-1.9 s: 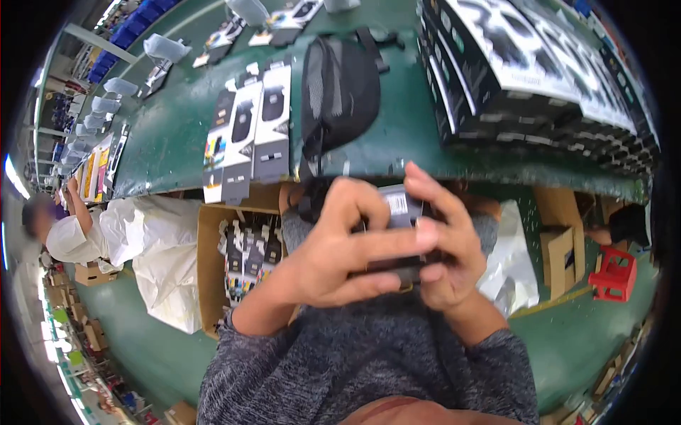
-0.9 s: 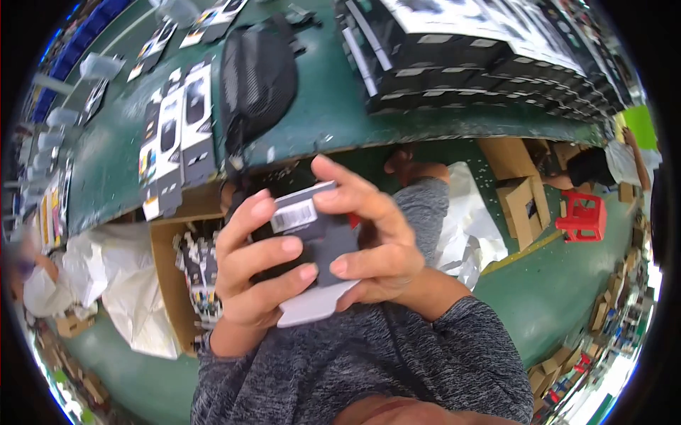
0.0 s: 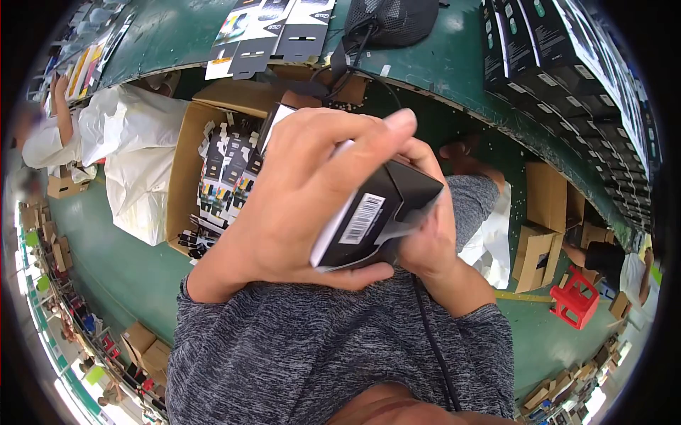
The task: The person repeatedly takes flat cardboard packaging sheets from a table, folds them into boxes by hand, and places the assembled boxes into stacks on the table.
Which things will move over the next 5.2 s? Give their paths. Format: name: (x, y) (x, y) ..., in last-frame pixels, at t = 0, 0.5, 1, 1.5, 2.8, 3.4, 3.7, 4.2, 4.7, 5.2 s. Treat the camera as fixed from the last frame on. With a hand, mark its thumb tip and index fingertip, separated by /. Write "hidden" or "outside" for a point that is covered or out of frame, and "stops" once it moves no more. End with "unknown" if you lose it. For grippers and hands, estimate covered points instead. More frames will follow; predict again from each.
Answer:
black and white speaker carton: (346, 197) (352, 194) (364, 186) (404, 214) (481, 30) stops
black and white speaker carton: outside outside outside outside outside outside outside outside (253, 27) (253, 27)
left hand: (384, 264)/(404, 113) (383, 261)/(414, 152) (389, 251)/(427, 137) (430, 240)/(399, 71) outside unknown
right hand: (403, 248)/(374, 132) (377, 226)/(376, 150) (390, 196)/(388, 139) (475, 211)/(455, 141) (471, 185)/(477, 186) (468, 200)/(473, 198) (468, 202)/(474, 199) (470, 183)/(475, 179) (471, 163)/(476, 162) unknown

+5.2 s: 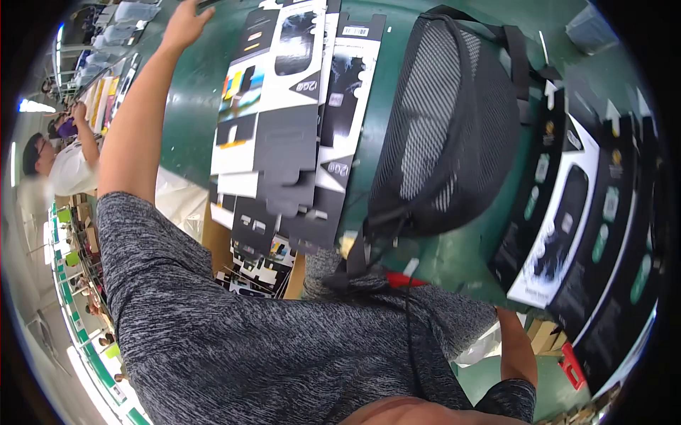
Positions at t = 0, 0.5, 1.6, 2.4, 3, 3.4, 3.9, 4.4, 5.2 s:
black and white speaker carton: (271, 74) (271, 74) (271, 74) (221, 79) (388, 277) (399, 316) (433, 349) (429, 342) (418, 408)
black and white speaker carton: hidden hidden (320, 133) (340, 106) stops
left hand: (206, 11)/outside outside (233, 243)/(243, 213) (191, 108)/(192, 105) (365, 358)/(372, 339) outside/(464, 379) outside/(469, 347) outside/(461, 399) outside

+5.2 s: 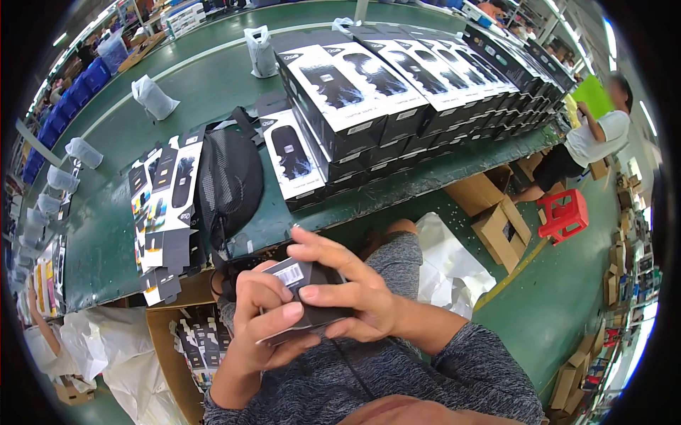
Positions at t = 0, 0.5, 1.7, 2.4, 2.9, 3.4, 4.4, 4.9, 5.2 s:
black and white speaker carton: (298, 297) (293, 306) (288, 331) (248, 188) (278, 160) (284, 130) stops
black and white speaker carton: (173, 189) (173, 189) (173, 189) (173, 189) (173, 189) (173, 189) (248, 240) (248, 291) (282, 286)
left hand: (329, 342)/(301, 310) (314, 342)/(299, 329) (294, 338)/(268, 290) (233, 186)/(272, 143) (291, 186)/(284, 126) (156, 162)/(140, 149) (264, 316)/(257, 291) (222, 368)/(257, 229) (305, 368)/(278, 233)
right hand: (330, 342)/(300, 295) (318, 361)/(311, 339) (301, 326)/(273, 298) (395, 244)/(395, 237) (398, 235)/(398, 231) (392, 233)/(392, 230) (289, 279)/(285, 237) (288, 293)/(284, 256) (290, 334)/(275, 282)

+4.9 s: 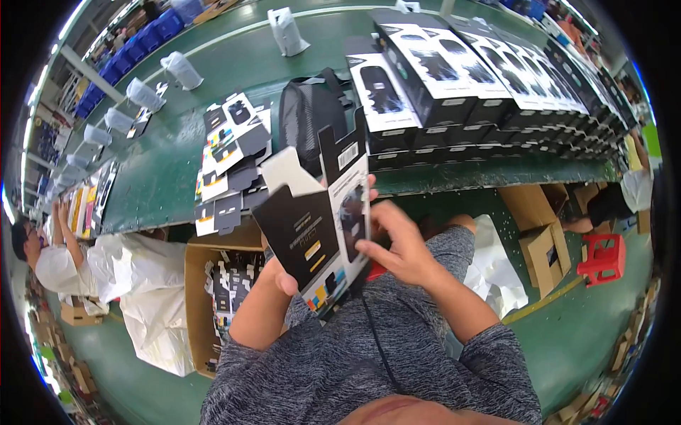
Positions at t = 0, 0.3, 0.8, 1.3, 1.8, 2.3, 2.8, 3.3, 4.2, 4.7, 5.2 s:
black and white speaker carton: (322, 228) (350, 229) (344, 240) (340, 247) (356, 254) (330, 275) (333, 285) (341, 263) (383, 65) stops
black and white speaker carton: (233, 133) (233, 133) (233, 133) (233, 133) (233, 133) (233, 133) (233, 133) (233, 133) (233, 133) (233, 133) (215, 121)
left hand: (291, 289)/(350, 169) (366, 312)/(367, 179) (363, 282)/(312, 175) (378, 297)/(336, 221) (398, 304)/(397, 250) (356, 339)/(342, 310) (358, 302)/(363, 278) (380, 293)/(356, 199) (406, 77)/(374, 13) (218, 122)/(200, 131) (197, 125)/(198, 128)
right hand: (360, 239)/(365, 204) (363, 272)/(371, 213) (375, 278)/(403, 180) (382, 287)/(401, 247) (390, 309)/(373, 277) (360, 327)/(380, 241) (341, 319)/(339, 265) (390, 256)/(351, 215) (455, 227)/(455, 223) (451, 224)/(452, 222) (447, 222)/(448, 219)

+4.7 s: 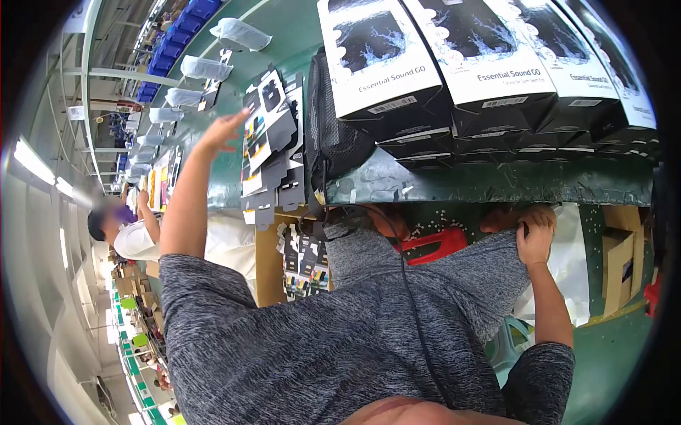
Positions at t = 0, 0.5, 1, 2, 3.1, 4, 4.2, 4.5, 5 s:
black and white speaker carton: (266, 119) (237, 119) (142, 180) (280, 276) (293, 313) (285, 313) (279, 324) (294, 343) (299, 336)
left hand: (247, 113)/(237, 120) (228, 121)/(232, 120) (148, 180)/(150, 166) (322, 336)/(353, 262) (306, 371)/(331, 242) (317, 335)/(271, 293) (312, 348)/(270, 282) (319, 371)/(266, 337) (337, 353)/(320, 364)
right hand: (522, 225)/(524, 222) (518, 222)/(520, 218) (515, 236)/(516, 236) (324, 307)/(319, 253) (319, 334)/(303, 321) (325, 328)/(289, 300) (315, 339)/(285, 334) (320, 366)/(307, 357) (312, 375)/(293, 332)

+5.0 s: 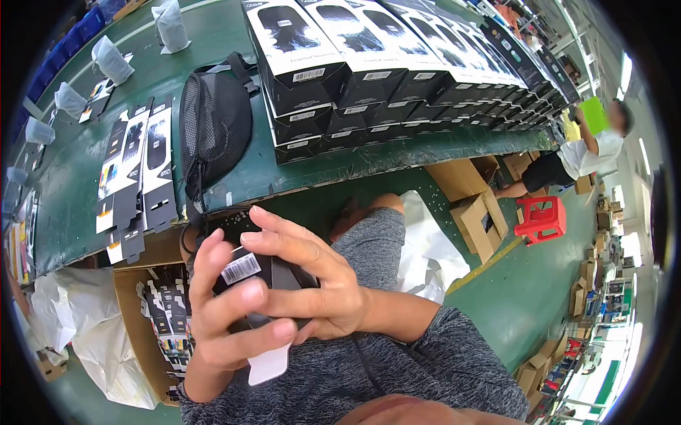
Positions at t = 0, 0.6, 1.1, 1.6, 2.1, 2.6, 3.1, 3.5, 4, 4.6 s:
black and white speaker carton: (261, 292) (270, 297) (278, 316) (254, 292) (261, 299) (268, 308) (248, 306) (267, 300) (530, 77) (520, 65)
left hand: (296, 325)/(296, 325) (304, 344)/(277, 338) (302, 368)/(263, 246) (287, 305)/(241, 240) (283, 296)/(261, 248) (312, 329)/(246, 258) (286, 337)/(246, 268) (275, 353)/(253, 365) (235, 294)/(228, 280) (230, 286)/(230, 279)
right hand: (294, 351)/(247, 299) (291, 359)/(288, 311) (286, 317)/(281, 313) (283, 314)/(263, 246) (271, 290)/(265, 252) (277, 300)/(264, 250) (262, 308)/(251, 273) (334, 319)/(300, 279) (530, 82)/(545, 73) (368, 247)/(374, 245)

